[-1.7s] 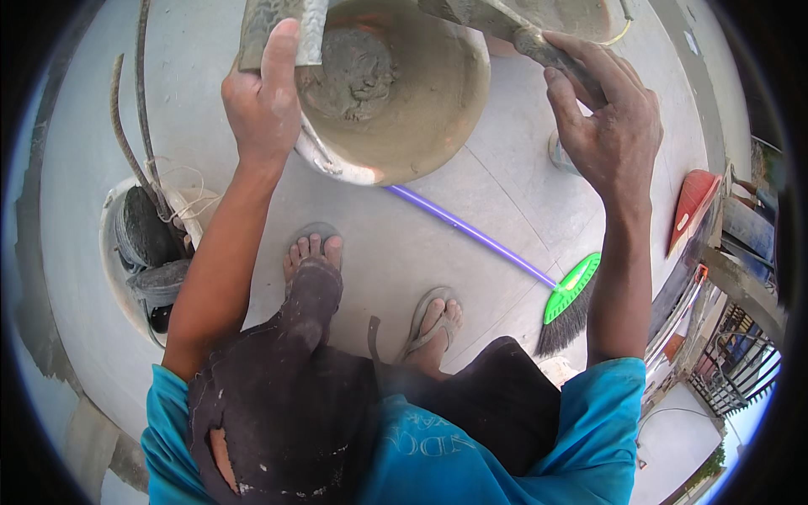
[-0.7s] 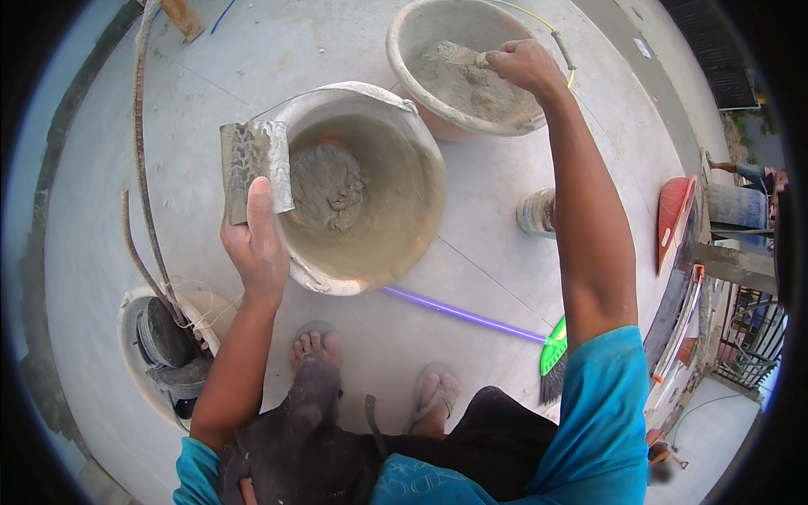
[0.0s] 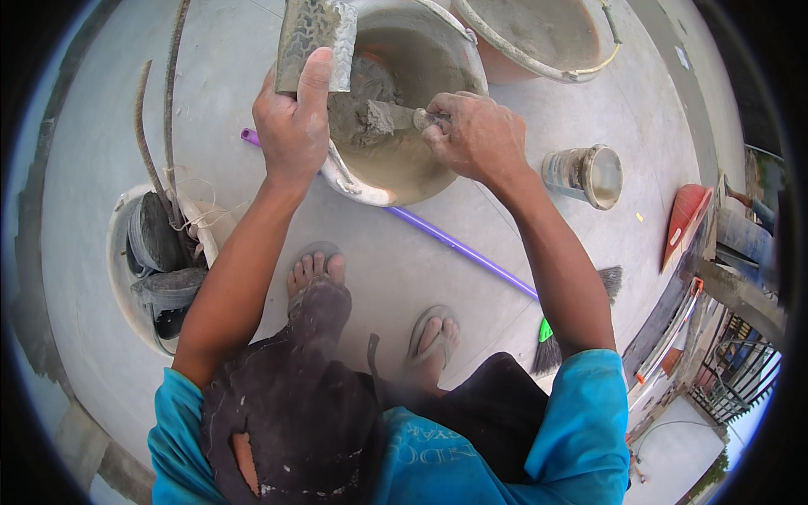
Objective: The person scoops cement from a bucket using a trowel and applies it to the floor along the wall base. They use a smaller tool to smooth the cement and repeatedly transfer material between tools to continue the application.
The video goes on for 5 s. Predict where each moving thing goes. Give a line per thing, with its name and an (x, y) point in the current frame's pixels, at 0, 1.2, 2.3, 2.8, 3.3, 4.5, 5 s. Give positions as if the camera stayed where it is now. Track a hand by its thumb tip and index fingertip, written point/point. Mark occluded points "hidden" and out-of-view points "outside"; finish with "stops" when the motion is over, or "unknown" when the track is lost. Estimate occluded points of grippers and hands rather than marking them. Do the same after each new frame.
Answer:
metal putty knife trowel: (410, 119) (385, 133) (417, 146) (391, 133) (407, 99) hidden (391, 117)
rectangular rubber pad with tread pattern: (316, 44) (347, 65) (358, 81) (349, 74) (327, 71) hidden hidden
left hand: (324, 54)/(326, 68) (356, 65)/(350, 62) (379, 56)/(375, 39) (369, 59)/(361, 52) (338, 55)/(342, 64) (369, 47)/(379, 35) (369, 42)/(377, 30)
right hand: (439, 130)/(438, 117) (408, 144)/(404, 139) (430, 163)/(436, 156) (416, 159)/(413, 145) (413, 107)/(410, 99) (401, 117)/(400, 112) (425, 128)/(414, 118)

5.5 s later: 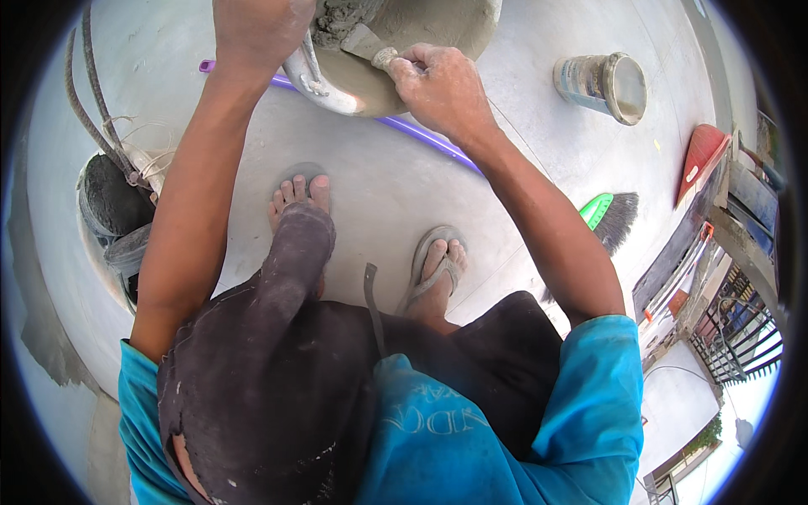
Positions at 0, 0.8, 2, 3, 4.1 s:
metal putty knife trowel: (381, 56) (361, 34) (378, 51) (405, 17) (375, 41)
right hand: (399, 65)/(400, 71) (390, 45)/(388, 40) (402, 51)/(394, 62) (416, 44)/(412, 27) (389, 62)/(402, 51)

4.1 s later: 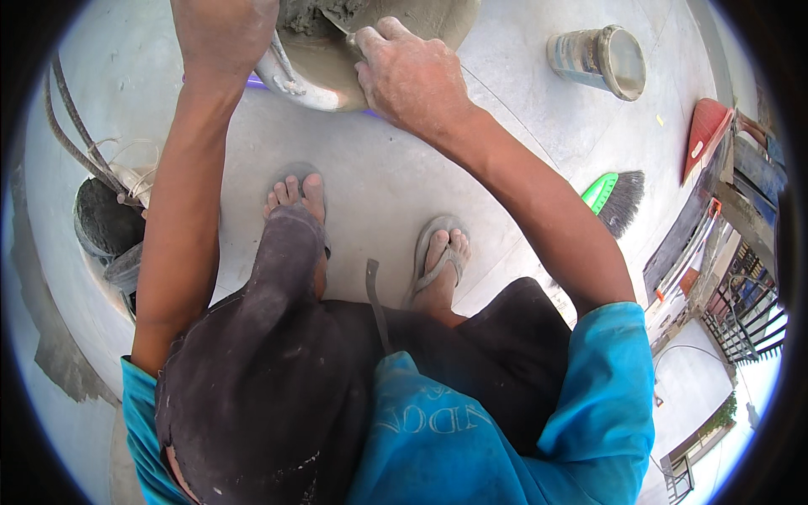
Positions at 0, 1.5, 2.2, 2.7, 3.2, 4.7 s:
cement-coated mixing bucket with white rim: (360, 32) (360, 32) (360, 32) (360, 32) (386, 29) (155, 473)
metal putty knife trowel: (348, 35) (342, 16) outside outside (460, 52) outside
rectangular rubber pad with tread pattern: hidden hidden hidden outside outside (172, 504)
left hand: outside outside outside outside outside outside/(176, 503)
right hand: (364, 54)/(377, 42) (378, 34)/(375, 12) (379, 29)/(377, 7) (371, 21)/(369, 5) (521, 97)/(499, 89) outside

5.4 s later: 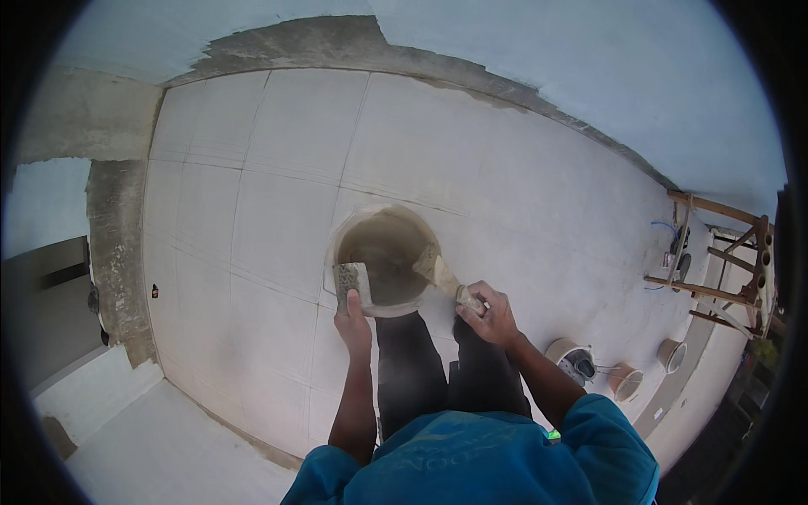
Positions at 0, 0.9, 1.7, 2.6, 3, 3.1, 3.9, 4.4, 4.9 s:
cement-coated mixing bucket with white rim: (385, 259) (462, 136) (510, 164) stops
metal putty knife trowel: (453, 285) (495, 176) (511, 166) (459, 103) (415, 103) (415, 102) (425, 93) (421, 97) (424, 100)
rectangular rubber pad with tread pattern: (351, 285) (459, 130) (490, 147) (457, 110) (475, 108) (478, 108) (503, 106) (458, 94) (472, 101)
left hand: (351, 291)/(363, 293) (460, 128)/(448, 142) (490, 146)/(486, 153) (440, 113)/(439, 112) (398, 109)/(402, 104) (397, 108)/(403, 103) (402, 98)/(411, 91) (401, 98)/(409, 93) (402, 104)/(404, 96)
right hand: (461, 310)/(468, 295) (476, 179)/(481, 182) (495, 159)/(499, 170) (463, 109)/(463, 113) (517, 112)/(524, 112) (524, 114)/(531, 113) (500, 110)/(504, 109) (457, 101)/(462, 98) (466, 102)/(471, 100)

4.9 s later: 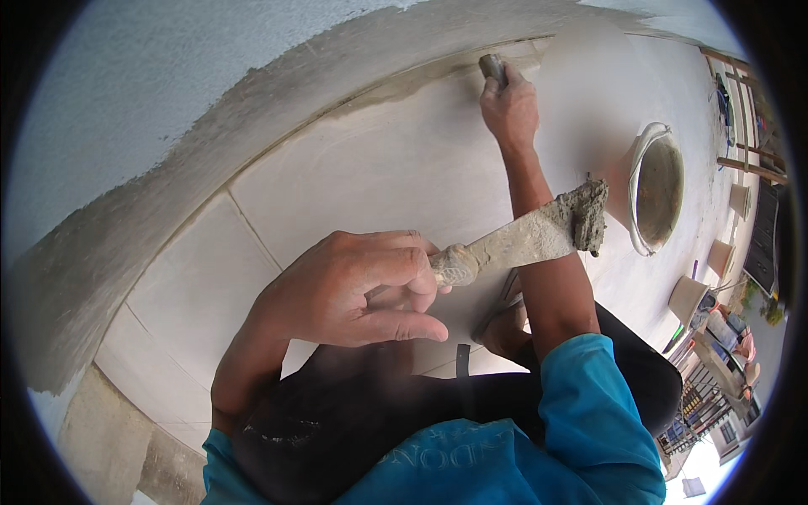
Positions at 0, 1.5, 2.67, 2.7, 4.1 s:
metal putty knife trowel: (486, 255) (335, 221) (316, 216) (316, 216) (329, 253)
rectangular rubber pad with tread pattern: (492, 69) (383, 156) (370, 242) (371, 241) (383, 225)
left hand: (435, 335)/(413, 301) (322, 234)/(322, 251) (308, 227)/(299, 210) (309, 228)/(301, 210) (312, 248)/(324, 270)
right hand: (481, 80)/(485, 68) (421, 157)/(370, 147) (392, 233)/(363, 191) (395, 233)/(365, 191) (412, 210)/(376, 176)

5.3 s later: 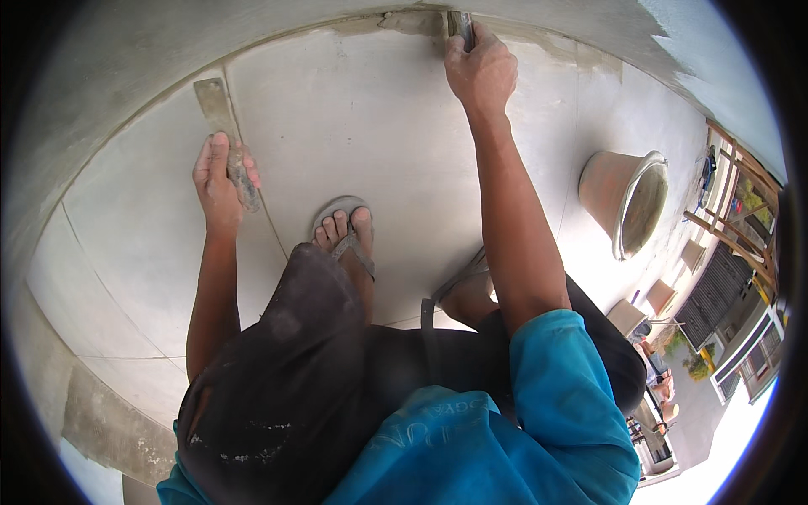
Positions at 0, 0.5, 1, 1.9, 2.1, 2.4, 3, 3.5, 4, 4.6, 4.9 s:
metal putty knife trowel: (229, 141) (192, 170) (177, 191) (170, 203) (169, 201) (168, 201) (171, 197) (174, 196) (198, 169) (211, 156) (244, 135)
rectangular rubber pad with tread pattern: (460, 30) (380, 27) (346, 36) (344, 33) (289, 43) (481, 30) (302, 36) (365, 26) (471, 45) (373, 27) (356, 48)
left hand: (219, 138)/(237, 149) (184, 171)/(201, 173) (176, 182)/(188, 183) (161, 199)/(183, 190) (159, 198)/(181, 190) (159, 198)/(182, 190) (161, 195)/(183, 187) (175, 187)/(187, 191) (211, 166)/(216, 168) (208, 155)/(223, 156) (238, 137)/(254, 146)
right hand: (450, 39)/(458, 35) (375, 37)/(381, 20) (351, 43)/(366, 34) (331, 50)/(341, 43) (288, 65)/(297, 56) (465, 38)/(478, 37) (304, 59)/(313, 45) (366, 44)/(378, 36) (472, 44)/(480, 40) (368, 42)/(380, 31) (365, 48)/(369, 35)

